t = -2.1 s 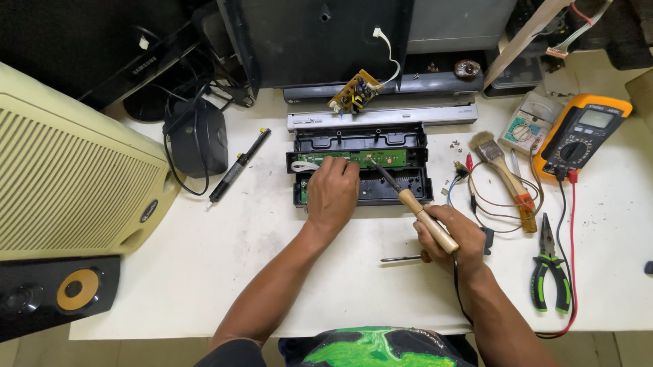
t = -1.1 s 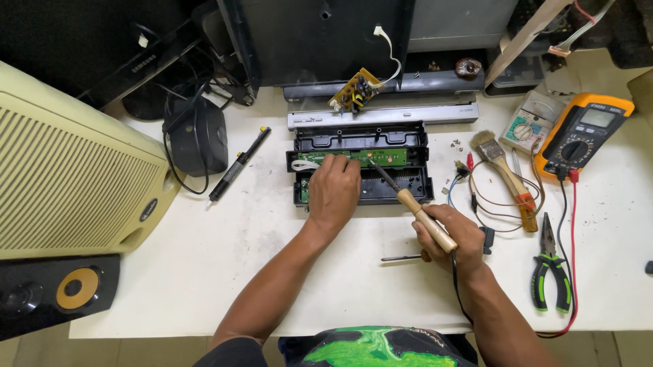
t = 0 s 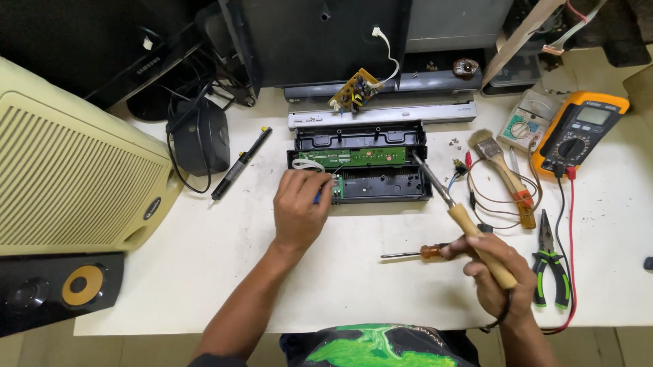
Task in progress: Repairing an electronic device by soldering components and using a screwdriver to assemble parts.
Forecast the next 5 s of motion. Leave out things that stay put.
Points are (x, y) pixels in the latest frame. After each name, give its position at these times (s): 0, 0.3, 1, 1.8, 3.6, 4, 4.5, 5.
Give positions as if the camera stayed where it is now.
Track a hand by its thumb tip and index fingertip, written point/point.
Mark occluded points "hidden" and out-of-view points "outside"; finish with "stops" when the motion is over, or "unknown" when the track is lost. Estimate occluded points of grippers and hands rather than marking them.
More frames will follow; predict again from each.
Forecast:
wooden-handled soldering iron: (462, 218) (506, 275) (638, 272) (617, 268) (613, 260) stops
blue solder spool: (318, 197) (264, 206) (251, 217) (253, 216) (248, 211) stops
orange and black screwdriver: (428, 253) (428, 253) (428, 253) (428, 253) (428, 253) (428, 253) (429, 240) (466, 192)
left hand: (331, 179)/(329, 176) (279, 189)/(275, 186) (263, 212)/(246, 197) (268, 210)/(246, 197) unknown
right hand: (472, 269)/(470, 240) (511, 324)/(486, 300) (629, 295)/(633, 287) (615, 291)/(633, 284) (442, 181)/(440, 167) (469, 199)/(474, 193) (449, 256)/(444, 239) (489, 197)/(497, 186)

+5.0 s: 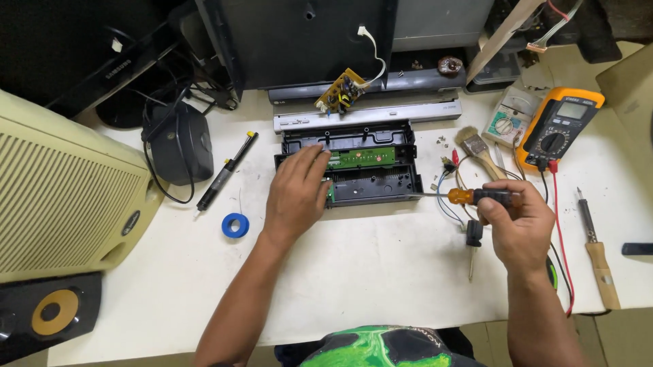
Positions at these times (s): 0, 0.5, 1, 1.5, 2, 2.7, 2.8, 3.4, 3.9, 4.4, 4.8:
orange and black screwdriver: (460, 196) (433, 179) (427, 176) (424, 174) (424, 197) (388, 261) stops
brown test leads with alligator clips: (473, 173) (473, 173) (473, 173) (473, 173) (473, 173) (508, 190) (507, 186) (509, 181) (523, 182) (546, 193) (552, 189)
wooden paintbrush: (488, 163) (488, 163) (488, 163) (488, 163) (488, 163) (488, 163) (488, 163) (496, 159) (511, 171) stops
left hand: (330, 181)/(329, 154) (338, 173)/(349, 146) (338, 173)/(348, 146) (338, 173)/(348, 147) (338, 173)/(347, 145) (347, 174)/(354, 143) (349, 174)/(354, 144) (375, 193)/(376, 170) (441, 220)/(445, 185) (493, 187)/(493, 178) (483, 178)/(504, 147)
right hand: (482, 199)/(489, 187) (440, 192)/(459, 176) (433, 191)/(452, 177) (426, 191)/(446, 175) (426, 216)/(441, 201) (471, 202)/(468, 192) (468, 202)/(467, 194) (480, 192)/(492, 189) (508, 193)/(513, 194) (551, 193)/(549, 184) (559, 174)/(576, 168)

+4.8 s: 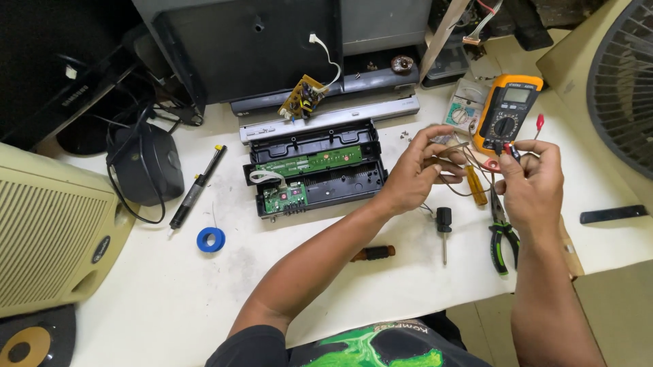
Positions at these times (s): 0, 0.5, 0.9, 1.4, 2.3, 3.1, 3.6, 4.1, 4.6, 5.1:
brown test leads with alligator clips: (474, 166) (480, 164) (490, 153) (441, 201) (389, 238) (403, 240) (355, 227) (361, 219) (328, 209) (325, 209)
small component with blue wires: (402, 168) (402, 168) (402, 168) (402, 179) (402, 199) (404, 190) (392, 176) stops
left hand: (441, 167)/(455, 135) (443, 171)/(428, 168) (458, 224)/(468, 184) (442, 188)/(448, 146) (367, 177)/(379, 149) (388, 282)/(398, 282) (294, 179)/(286, 171) (301, 169)/(307, 162) (310, 171)/(311, 168) (309, 171)/(310, 166)
right hand: (507, 155)/(521, 148) (544, 144)/(548, 122) (574, 127)/(563, 121) (457, 179)/(450, 154) (399, 178)/(407, 157) (433, 173)/(445, 162) (366, 190)/(355, 177) (337, 168)/(332, 156) stops

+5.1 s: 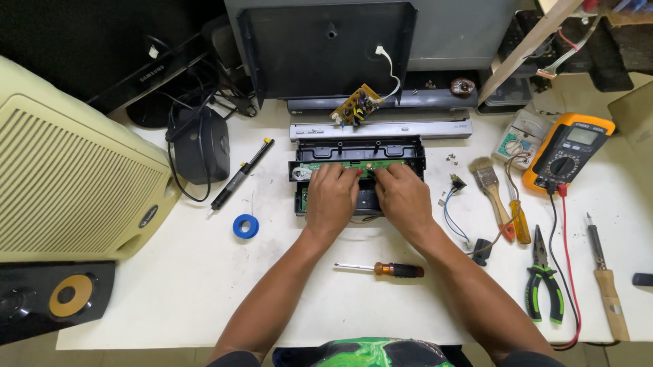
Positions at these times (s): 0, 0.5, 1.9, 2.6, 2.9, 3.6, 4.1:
left hand: (355, 178)/(356, 173) (354, 178)/(356, 173) (362, 176)/(363, 172) (362, 177)/(363, 172) (362, 177)/(363, 172) (362, 176)/(364, 172) (368, 175)/(369, 171)
right hand: (379, 178)/(377, 171) (378, 178)/(376, 172) (384, 176)/(381, 169) (385, 177)/(381, 170) (385, 177)/(382, 170) (385, 177)/(382, 172) (393, 175)/(389, 171)

